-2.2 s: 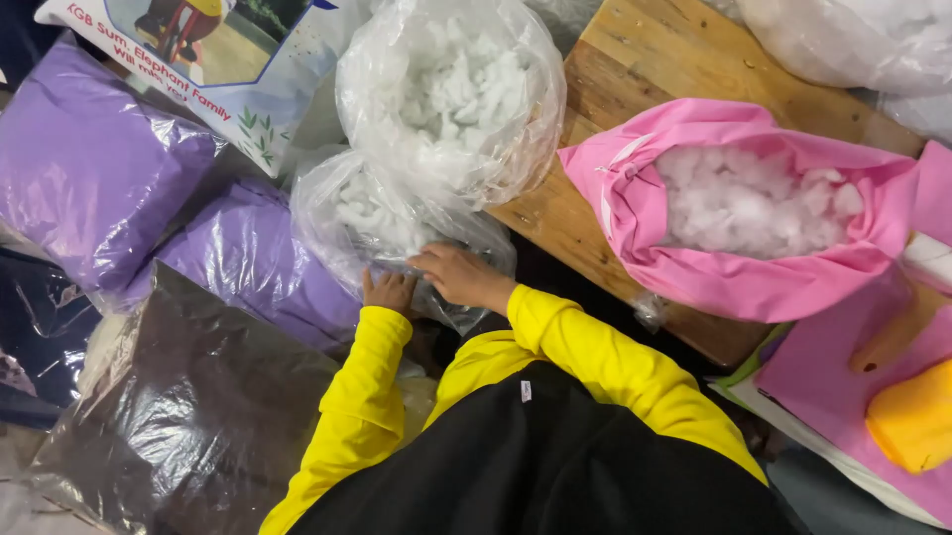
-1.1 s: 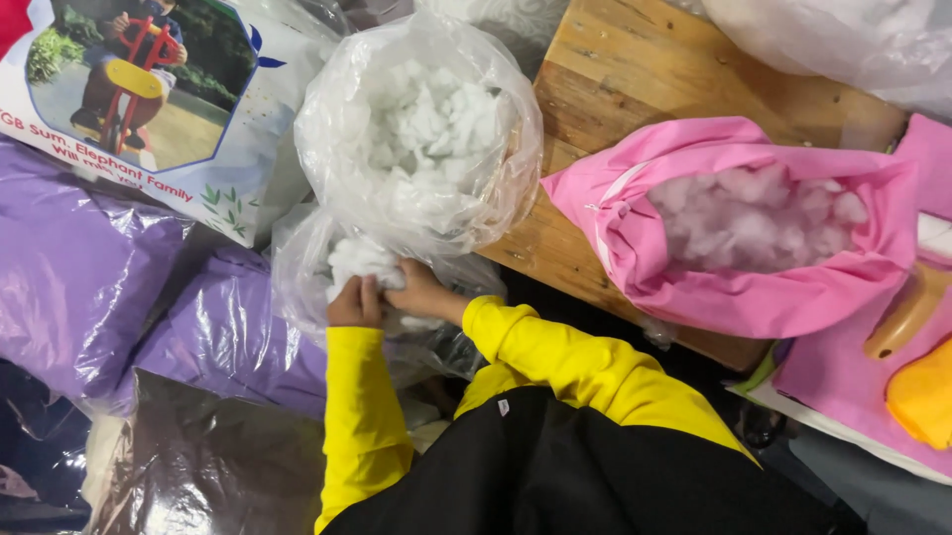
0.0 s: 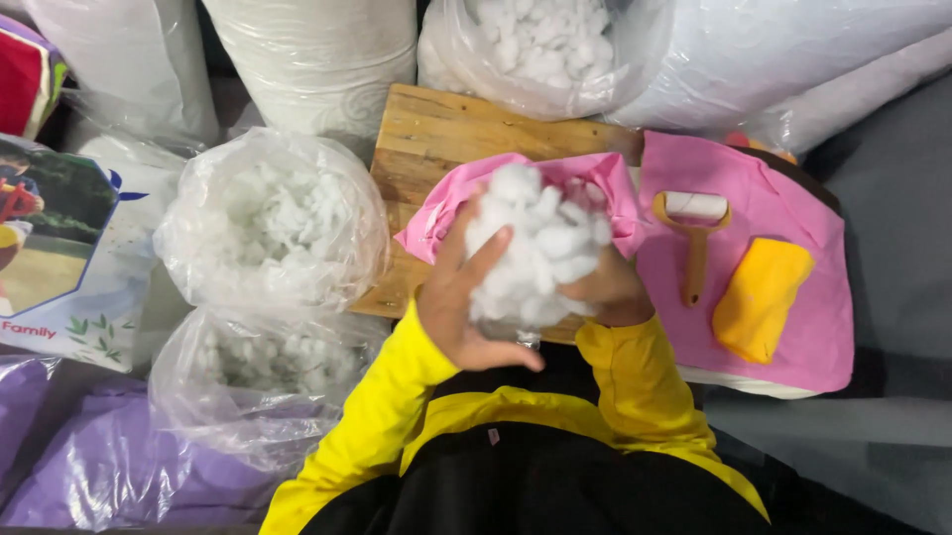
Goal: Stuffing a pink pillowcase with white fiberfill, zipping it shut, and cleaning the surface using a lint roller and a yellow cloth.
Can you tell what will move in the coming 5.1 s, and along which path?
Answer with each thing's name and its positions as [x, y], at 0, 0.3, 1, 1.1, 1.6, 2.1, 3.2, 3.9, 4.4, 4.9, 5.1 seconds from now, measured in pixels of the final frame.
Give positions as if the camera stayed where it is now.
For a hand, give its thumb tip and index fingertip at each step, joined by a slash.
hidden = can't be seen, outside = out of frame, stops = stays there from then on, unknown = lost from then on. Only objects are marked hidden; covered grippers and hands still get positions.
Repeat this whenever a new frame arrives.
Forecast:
large clump of white fiberfill: [533, 248] [534, 216] [531, 205] [546, 202] [544, 195] [473, 199] [561, 207] [527, 201] [536, 215] hidden hidden
left hand: [541, 376]/[506, 233] [580, 297]/[550, 155] [553, 235]/[538, 127] [562, 240]/[548, 137] [558, 268]/[545, 187] [512, 249]/[503, 185] [550, 233]/[561, 187] [490, 204]/[491, 179] [497, 220]/[497, 213] [537, 253]/[547, 216] [558, 249]/[561, 203]
right hand: [511, 305]/[498, 248] [555, 252]/[559, 180] [590, 228]/[577, 198] [588, 218]/[590, 163] [572, 256]/[593, 194] [571, 219]/[561, 211] [577, 221]/[582, 210] [587, 224]/[577, 207] [569, 247]/[565, 212] [536, 253]/[546, 199] [552, 240]/[551, 204]

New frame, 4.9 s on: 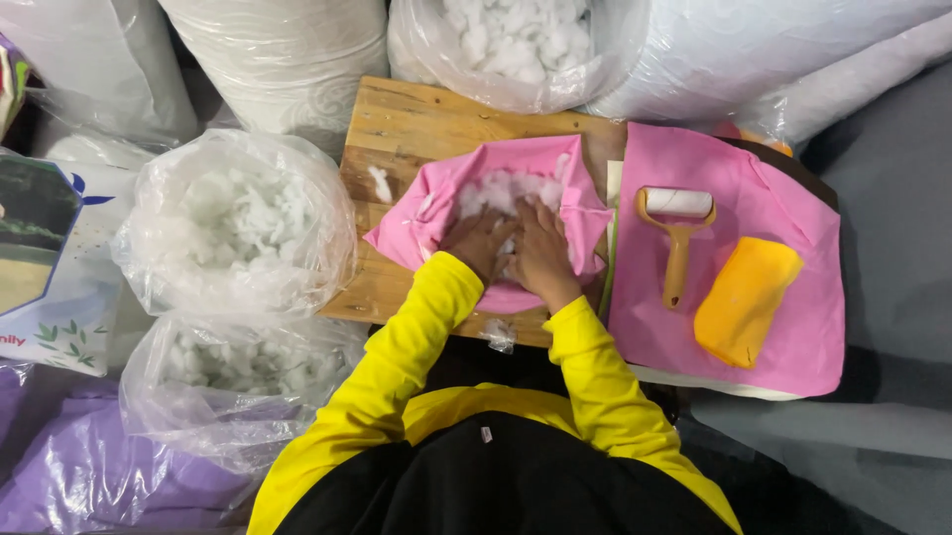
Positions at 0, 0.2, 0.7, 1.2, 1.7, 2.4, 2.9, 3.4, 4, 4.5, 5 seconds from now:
pink pillowcase: [494, 220] [494, 220] [494, 220] [505, 218] [509, 224] [509, 229] [510, 232] [499, 217] [499, 217] [500, 215] [509, 218]
small tuft of white fiberfill: [379, 184] [379, 184] [428, 170] [482, 154] hidden hidden hidden hidden hidden hidden hidden
left hand: [507, 262]/[516, 224] [518, 264]/[519, 217] [400, 199]/[407, 190] [478, 196]/[495, 180] [422, 229]/[409, 212] [374, 230]/[400, 220] [387, 242]/[409, 209] [453, 244]/[469, 210] [474, 243]/[480, 221] [390, 228]/[373, 211] [404, 217]/[378, 189]
right hand: [507, 261]/[517, 205] [518, 252]/[515, 214] [648, 227]/[648, 219] [621, 221]/[631, 193] [598, 208]/[604, 205] [663, 222]/[664, 218] [576, 250]/[593, 221] [478, 252]/[474, 238] [502, 235]/[501, 230] [613, 186]/[615, 174] [634, 232]/[634, 220]

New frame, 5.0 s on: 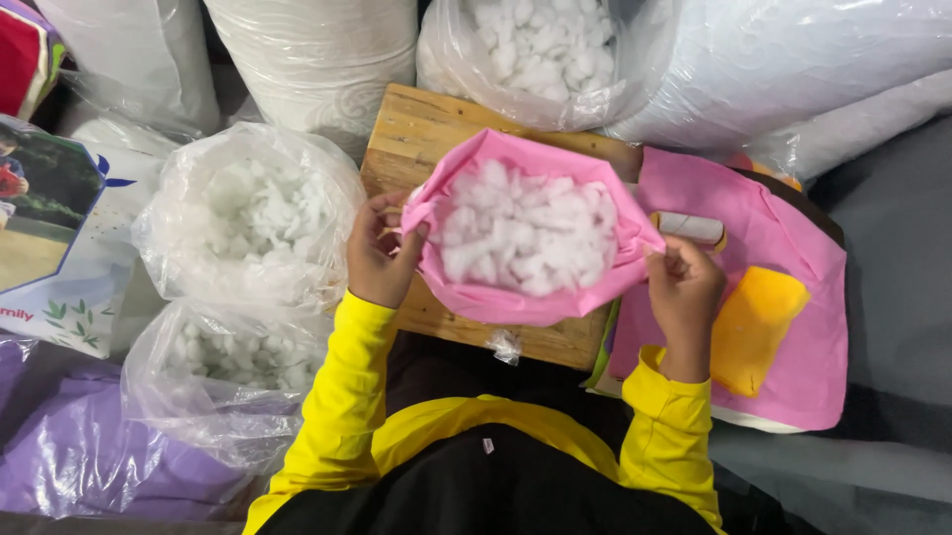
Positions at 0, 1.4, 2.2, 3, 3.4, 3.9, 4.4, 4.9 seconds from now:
large clump of white fiberfill: hidden hidden hidden [261, 357] [274, 353] [343, 351] [553, 230] [538, 237]
left hand: [423, 220]/[399, 191] [487, 296]/[483, 268] [307, 345]/[254, 321] [275, 369]/[261, 355] [273, 378]/[262, 343] [281, 378]/[226, 287] [527, 232]/[535, 218] [543, 284]/[542, 200]
right hand: [647, 251]/[648, 239] [530, 243]/[531, 243] [273, 335]/[266, 312] [232, 386]/[220, 321] [275, 368]/[274, 355] [368, 371]/[352, 314] [540, 247]/[583, 196] [572, 236]/[580, 202]

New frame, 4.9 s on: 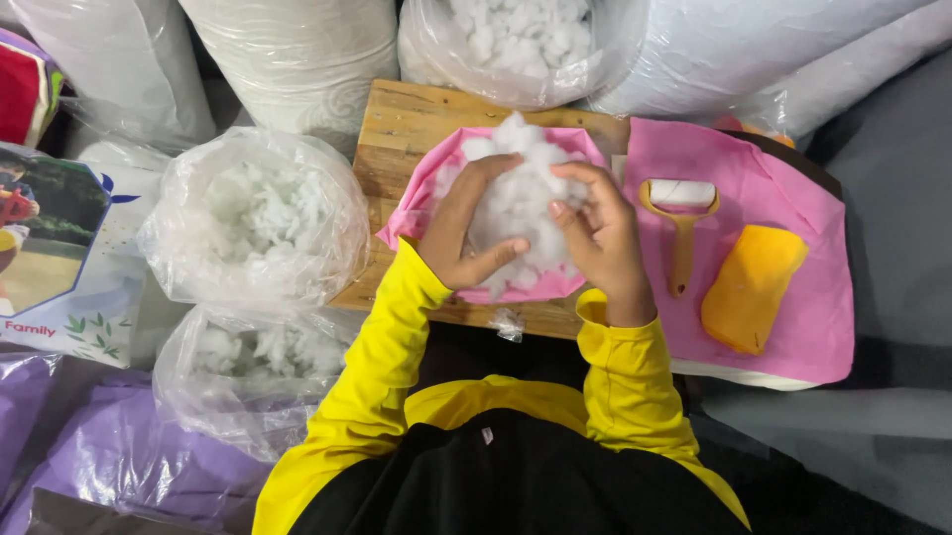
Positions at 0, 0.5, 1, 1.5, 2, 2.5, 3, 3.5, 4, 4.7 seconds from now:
pink pillowcase: [503, 213] [503, 213] [503, 213] [503, 213] [503, 213] [503, 213] [513, 205] [512, 206] [518, 197] [509, 198]
left hand: [528, 245]/[519, 163] [477, 163]/[472, 160] [483, 172]/[483, 165] [464, 178]/[461, 165] [493, 251]/[505, 180] [497, 220]/[496, 174] [444, 199]/[433, 183] [415, 205]/[412, 201] [444, 201]/[395, 151] [504, 222]/[515, 191]
right hand: [554, 198]/[559, 164] [586, 184]/[574, 176] [546, 242]/[554, 193] [599, 195]/[598, 194] [535, 201]/[521, 170] [546, 204]/[547, 178] [600, 186]/[591, 166] [616, 192]/[612, 183] [583, 222]/[599, 182] [578, 209]/[574, 204]

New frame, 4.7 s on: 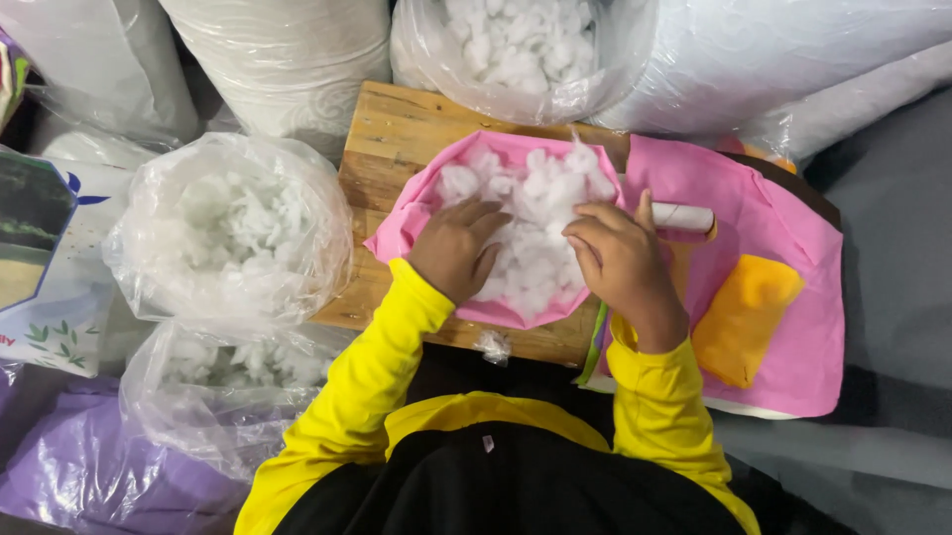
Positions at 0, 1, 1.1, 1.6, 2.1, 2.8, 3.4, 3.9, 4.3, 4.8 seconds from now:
handful of white fiberfill: hidden hidden hidden hidden hidden hidden hidden hidden [222, 236] [271, 238]
small tuft of white fiberfill: hidden [549, 346] [549, 346] [555, 319] hidden hidden hidden hidden hidden hidden
left hand: [495, 250]/[508, 218] [500, 355]/[492, 352] [487, 358]/[476, 356] [530, 324]/[507, 259] [506, 218]/[514, 216] [476, 265]/[477, 237] [181, 293]/[173, 281] [231, 281]/[214, 255] [266, 278]/[154, 229] [257, 250]/[272, 240]
right hand: [573, 241]/[569, 235] [623, 303]/[643, 284] [558, 377]/[565, 329] [558, 322]/[563, 314] [539, 215]/[537, 198] [584, 256]/[574, 246] [306, 332]/[296, 327] [289, 266]/[260, 249] [239, 242]/[231, 238] [312, 286]/[273, 265]

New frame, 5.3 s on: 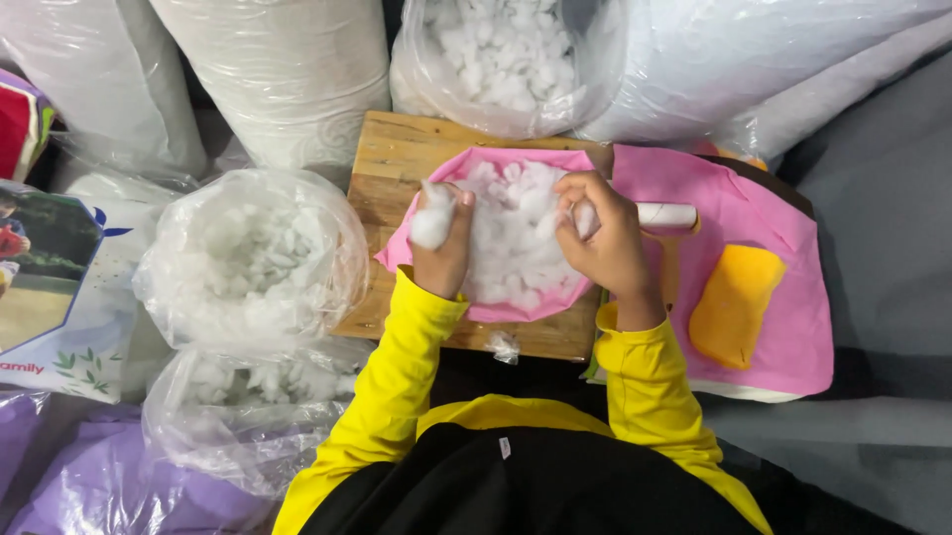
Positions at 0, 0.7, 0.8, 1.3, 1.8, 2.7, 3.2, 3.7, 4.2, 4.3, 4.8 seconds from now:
handful of white fiberfill: [439, 217] [425, 246] [430, 247] [454, 211] hidden hidden hidden hidden hidden hidden hidden
small wad of white fiberfill: hidden hidden hidden hidden hidden hidden hidden hidden [222, 286] [232, 314] [429, 271]
left hand: [467, 191]/[462, 191] [454, 213]/[457, 206] [456, 214]/[477, 209] [462, 184]/[456, 172] [478, 239]/[494, 196] [402, 279]/[392, 264] [297, 283]/[299, 272] [245, 259]/[223, 225] [240, 262]/[238, 286] [245, 286]/[247, 319] [414, 282]/[394, 302]
right hand: [565, 219]/[559, 190] [540, 225]/[537, 207] [515, 263]/[539, 204] [602, 205]/[600, 195] [548, 230]/[546, 203] [497, 355]/[500, 348] [513, 324]/[512, 318] [515, 292]/[514, 290] [388, 300]/[383, 294] [340, 299]/[331, 271] [453, 262]/[452, 257]

